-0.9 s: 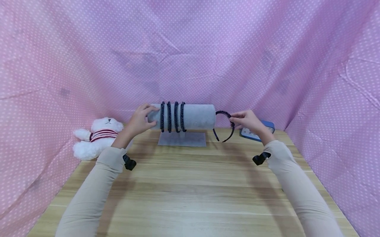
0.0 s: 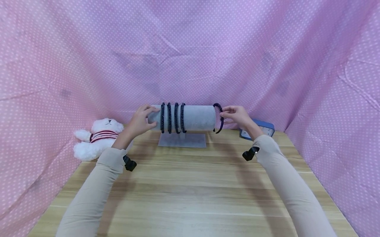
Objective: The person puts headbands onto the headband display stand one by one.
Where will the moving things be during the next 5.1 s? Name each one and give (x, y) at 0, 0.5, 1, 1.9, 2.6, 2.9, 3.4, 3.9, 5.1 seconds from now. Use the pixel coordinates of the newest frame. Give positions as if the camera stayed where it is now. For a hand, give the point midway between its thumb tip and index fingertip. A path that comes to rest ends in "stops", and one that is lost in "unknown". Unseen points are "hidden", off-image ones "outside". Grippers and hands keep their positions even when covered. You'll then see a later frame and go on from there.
black toothed headband: (219, 118) (216, 117) (215, 118) (214, 118) (211, 118) (210, 118) (209, 117) (206, 118) (197, 117)
right hand: (220, 113) (216, 112) (215, 112) (213, 109) (209, 112) (209, 108) (208, 109) (205, 111) (195, 113)

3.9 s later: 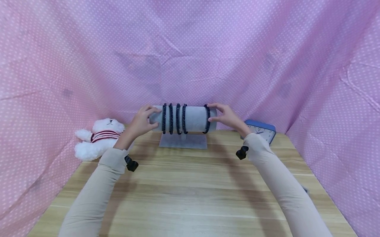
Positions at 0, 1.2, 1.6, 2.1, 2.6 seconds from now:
black toothed headband: (208, 118) (198, 118) (195, 118) stops
right hand: (207, 112) (197, 114) (193, 115) (191, 114) (190, 114)

